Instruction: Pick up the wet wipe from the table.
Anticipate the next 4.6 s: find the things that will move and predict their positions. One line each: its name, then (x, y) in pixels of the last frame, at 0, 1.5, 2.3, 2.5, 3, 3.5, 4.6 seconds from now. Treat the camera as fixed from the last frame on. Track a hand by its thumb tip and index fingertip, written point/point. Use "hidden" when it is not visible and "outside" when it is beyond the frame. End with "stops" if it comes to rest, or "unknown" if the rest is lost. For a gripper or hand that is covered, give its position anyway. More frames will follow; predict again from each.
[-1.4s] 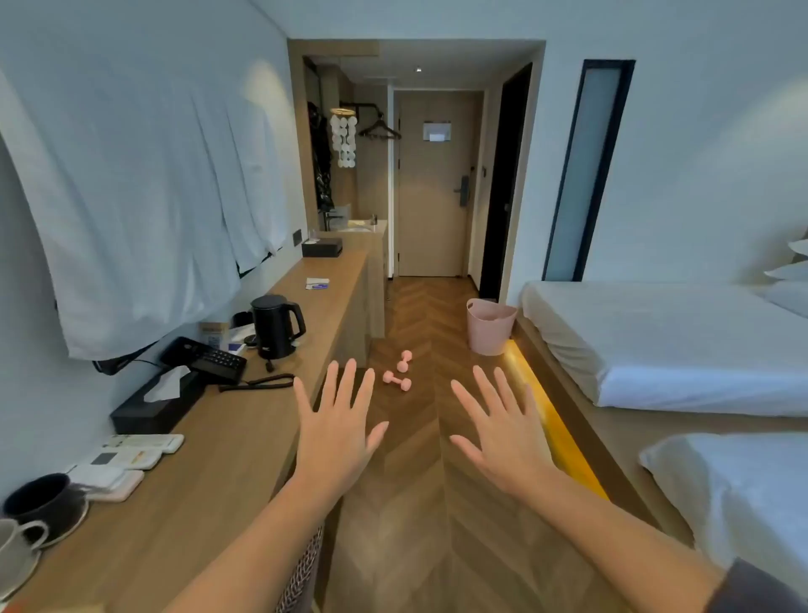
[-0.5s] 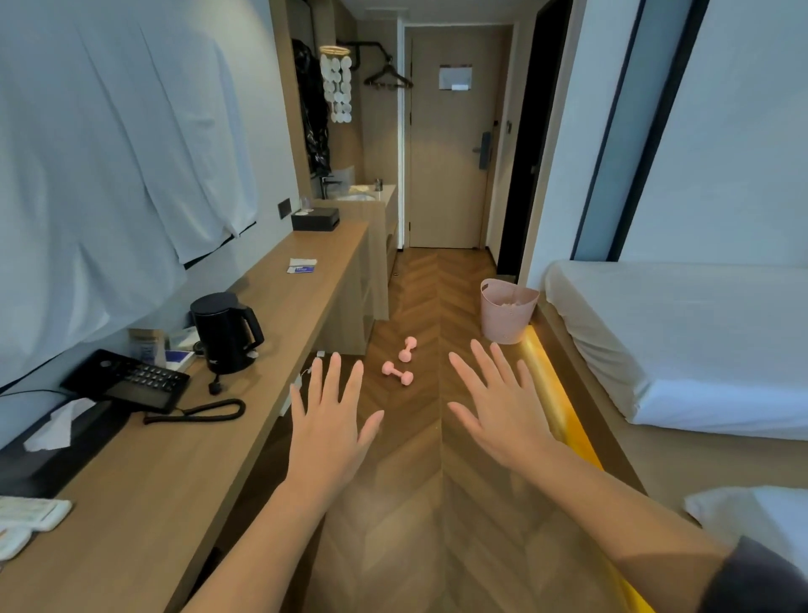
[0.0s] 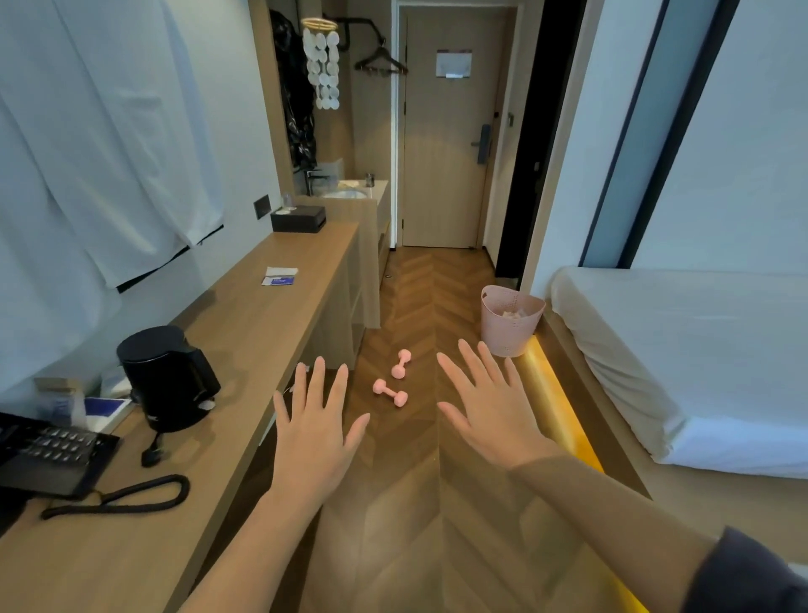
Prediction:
white wet wipe: (282, 272) (282, 272) (282, 272) (282, 272) (282, 272) (282, 276) (355, 250)
left hand: (365, 414)/(340, 374) (354, 269)/(340, 262) (330, 263)/(317, 260) (325, 258)/(309, 257) (295, 267)/(281, 270) (290, 280)/(284, 280) (348, 252)/(348, 253)
right hand: (438, 398)/(441, 352) (389, 252)/(386, 238) (354, 243)/(347, 234) (342, 245)/(331, 238) (305, 256)/(292, 251) (279, 271)/(271, 273) (354, 245)/(350, 250)

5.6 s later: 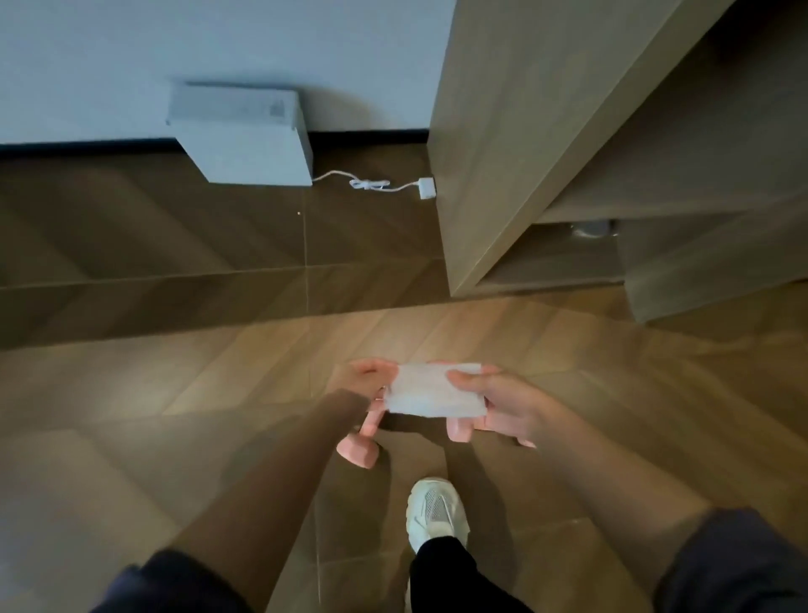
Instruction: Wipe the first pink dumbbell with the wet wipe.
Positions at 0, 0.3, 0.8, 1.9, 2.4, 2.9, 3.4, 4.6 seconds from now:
white wet wipe: (433, 391) (429, 383) (449, 375) (375, 420) (354, 408) (354, 413) (331, 407) (366, 414)
pink dumbbell: (371, 421) (371, 421) (377, 415) (326, 482) (303, 471) (276, 475) (284, 479) (286, 473)
left hand: (390, 373)/(399, 374) (383, 384)/(386, 387) (396, 407)/(391, 408) (350, 431)/(370, 426) (336, 432)/(346, 428) (327, 446)/(327, 421) (336, 449)/(335, 431) (310, 433)/(321, 435)
right hand: (446, 375)/(430, 369) (438, 376)/(436, 370) (451, 369)/(455, 361) (381, 392)/(323, 413) (353, 403)/(318, 373) (356, 400)/(315, 372) (342, 404)/(303, 383) (365, 397)/(327, 380)

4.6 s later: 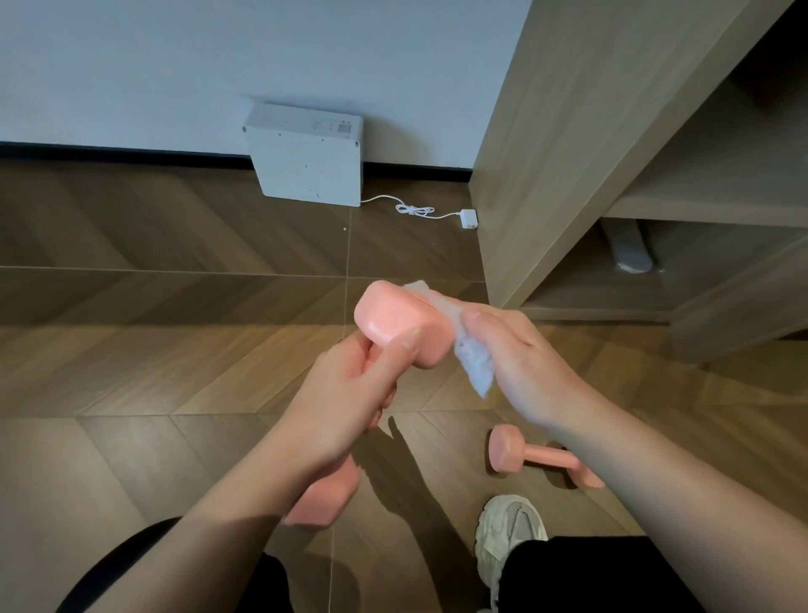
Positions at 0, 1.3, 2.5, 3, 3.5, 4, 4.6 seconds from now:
white wet wipe: (465, 339) (452, 334) (448, 323) (436, 328) (421, 347) (424, 352) (444, 307)
pink dumbbell: (364, 404) (360, 398) (350, 407) (347, 421) (364, 448) (339, 404) (353, 344)
left hand: (414, 332)/(403, 369) (392, 294)/(404, 351) (434, 368)/(395, 345) (394, 371)/(381, 384) (418, 414)/(411, 408) (400, 391)/(379, 382) (394, 350)/(385, 337)
right hand: (465, 317)/(413, 310) (464, 300)/(424, 318) (443, 299)/(399, 290) (436, 280)/(381, 304) (405, 323)/(379, 321) (410, 319)/(388, 319) (410, 303)/(417, 300)

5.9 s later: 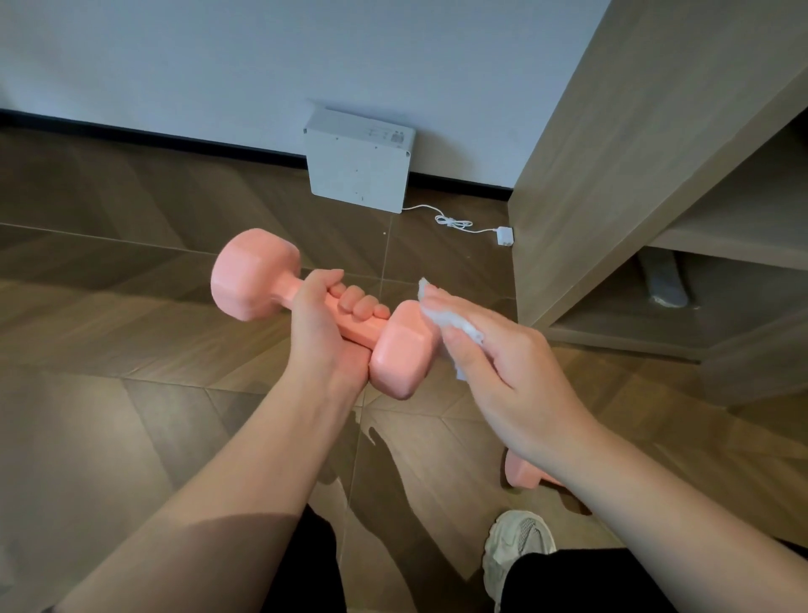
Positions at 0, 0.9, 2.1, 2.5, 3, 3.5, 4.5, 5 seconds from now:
white wet wipe: (451, 324) (423, 347) (430, 341) (429, 356) (416, 340) (439, 350) (403, 349) (413, 334)
pink dumbbell: (331, 312) (326, 313) (318, 307) (320, 313) (323, 319) stops
left hand: (349, 275)/(333, 296) (355, 274)/(336, 299) (332, 251)/(318, 284) (329, 264)/(317, 287) (332, 269)/(321, 292) (336, 273)/(324, 296) (333, 275)/(322, 299) (327, 270)/(324, 297)
right hand: (444, 326)/(420, 296) (419, 345)/(400, 315) (426, 348)/(409, 306) (421, 349)/(401, 308) (414, 347)/(394, 306) (437, 320)/(419, 302) (410, 354)/(392, 342) (392, 373)/(394, 326)

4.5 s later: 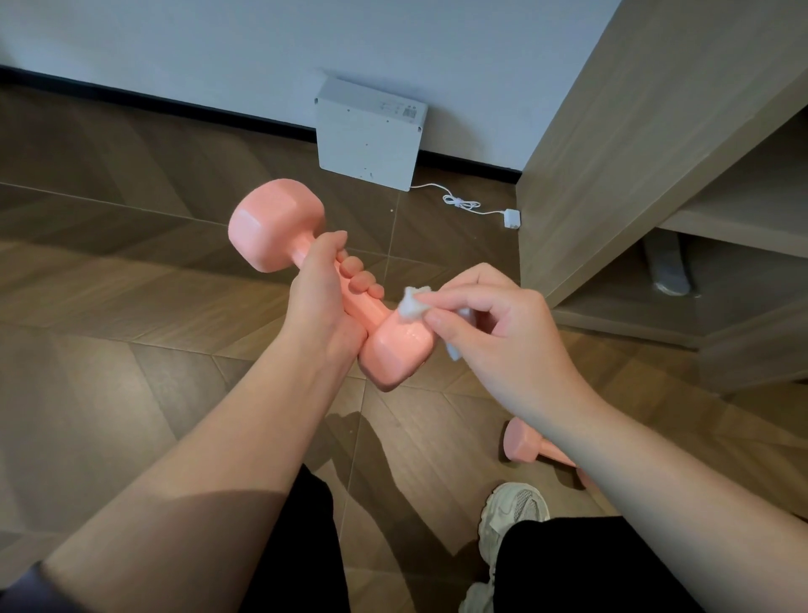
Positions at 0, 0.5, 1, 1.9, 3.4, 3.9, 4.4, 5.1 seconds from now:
white wet wipe: (423, 307) (432, 294) (450, 239) (420, 269) (420, 257) (427, 273) (422, 269) (432, 249)
pink dumbbell: (338, 286) (341, 285) (349, 245) (331, 276) (330, 268) (338, 271) (342, 278) (330, 258)
left hand: (352, 237)/(341, 258) (346, 232)/(343, 257) (343, 174)/(343, 215) (336, 222)/(327, 250) (332, 215)/(318, 248) (341, 216)/(326, 249) (338, 215)/(336, 246) (327, 196)/(310, 237)
right hand: (429, 312)/(413, 299) (411, 330)/(413, 286) (419, 341)/(438, 234) (414, 343)/(424, 263) (410, 344)/(422, 269) (418, 344)/(422, 262) (398, 382)/(412, 256) (396, 352)/(429, 245)

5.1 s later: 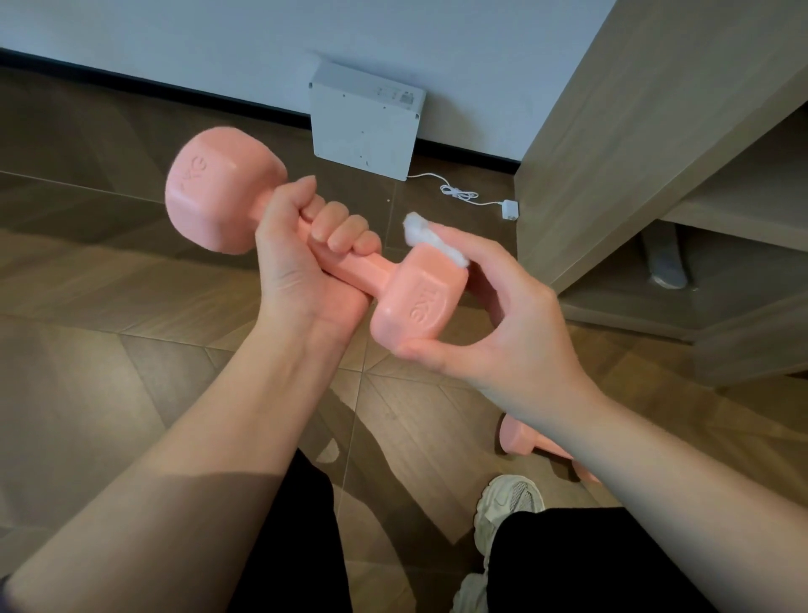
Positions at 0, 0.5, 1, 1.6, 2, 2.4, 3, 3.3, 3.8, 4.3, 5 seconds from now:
white wet wipe: (432, 238) (422, 261) (415, 258) (424, 251) (418, 271) (414, 288) (403, 294) (403, 313) (410, 318) (398, 325) (427, 309)
pink dumbbell: (324, 246) (321, 266) (323, 269) (319, 242) (320, 258) (325, 265) (317, 262) (325, 268) (348, 270) (348, 265) (365, 256)
left hand: (322, 181)/(304, 224) (321, 207)/(308, 239) (314, 202)/(315, 234) (309, 167)/(300, 216) (298, 172)/(309, 223) (304, 178)/(317, 233) (321, 198)/(319, 229) (341, 204)/(326, 234) (372, 212)/(337, 245) (379, 208)/(368, 233) (379, 180)/(370, 218)
right hand: (394, 345)/(429, 234) (405, 329)/(419, 244) (402, 331)/(413, 234) (399, 340)/(425, 241) (408, 332)/(419, 254) (411, 333)/(413, 271) (408, 346)/(399, 276) (401, 355)/(395, 296) (394, 408)/(398, 315) (406, 381)/(385, 321) (407, 386)/(404, 312)

